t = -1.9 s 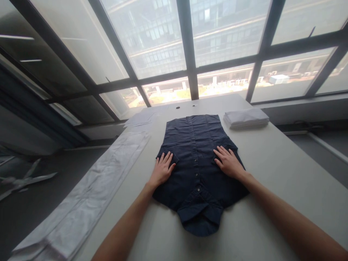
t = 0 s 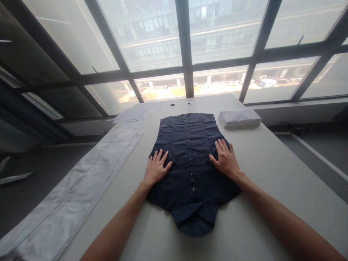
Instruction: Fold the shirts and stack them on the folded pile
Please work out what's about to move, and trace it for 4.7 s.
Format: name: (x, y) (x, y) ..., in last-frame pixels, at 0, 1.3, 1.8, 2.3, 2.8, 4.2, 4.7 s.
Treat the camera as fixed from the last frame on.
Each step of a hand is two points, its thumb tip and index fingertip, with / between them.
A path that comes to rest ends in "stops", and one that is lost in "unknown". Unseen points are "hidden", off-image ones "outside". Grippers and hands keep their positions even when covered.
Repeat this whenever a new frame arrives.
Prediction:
right hand: (211, 155)/(216, 142) (209, 157)/(214, 145) (213, 154)/(209, 149) (215, 155)/(211, 154) stops

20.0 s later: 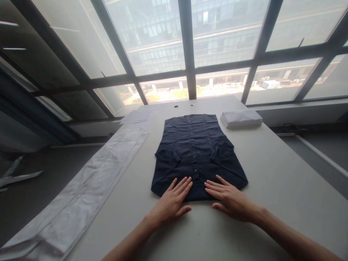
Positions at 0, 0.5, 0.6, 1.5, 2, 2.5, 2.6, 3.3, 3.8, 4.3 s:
right hand: (213, 208)/(202, 191) (215, 206)/(203, 192) (214, 212)/(201, 196) (215, 203)/(207, 200) (214, 202)/(208, 199) (214, 201)/(207, 199) (214, 201)/(207, 199) (216, 199)/(209, 199) (214, 204)/(203, 191) (217, 194)/(210, 192)

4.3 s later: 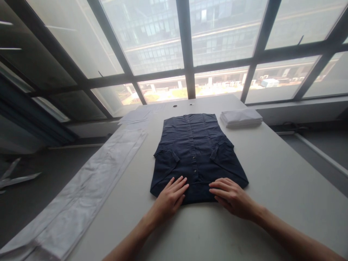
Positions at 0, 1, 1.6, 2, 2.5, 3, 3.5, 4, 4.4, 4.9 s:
navy blue button-up shirt: (194, 158) (195, 158) (195, 158) (195, 158) (195, 158) (194, 158) (195, 158) (195, 160) (199, 168) (211, 177)
left hand: (182, 195)/(191, 185) (180, 193)/(189, 187) (180, 193)/(189, 188) (180, 193)/(189, 187) (180, 193)/(189, 187) (190, 208)/(197, 190) (179, 192)/(186, 182) (163, 179)/(167, 175) (172, 205)/(174, 193) (198, 208)/(206, 198)
right hand: (217, 196)/(210, 194) (216, 196)/(210, 196) (216, 196)/(211, 197) (216, 195)/(211, 196) (215, 195)/(210, 196) (216, 203)/(205, 193) (216, 202)/(206, 195) (213, 211)/(203, 201) (225, 215)/(226, 216) (264, 205)/(261, 202)

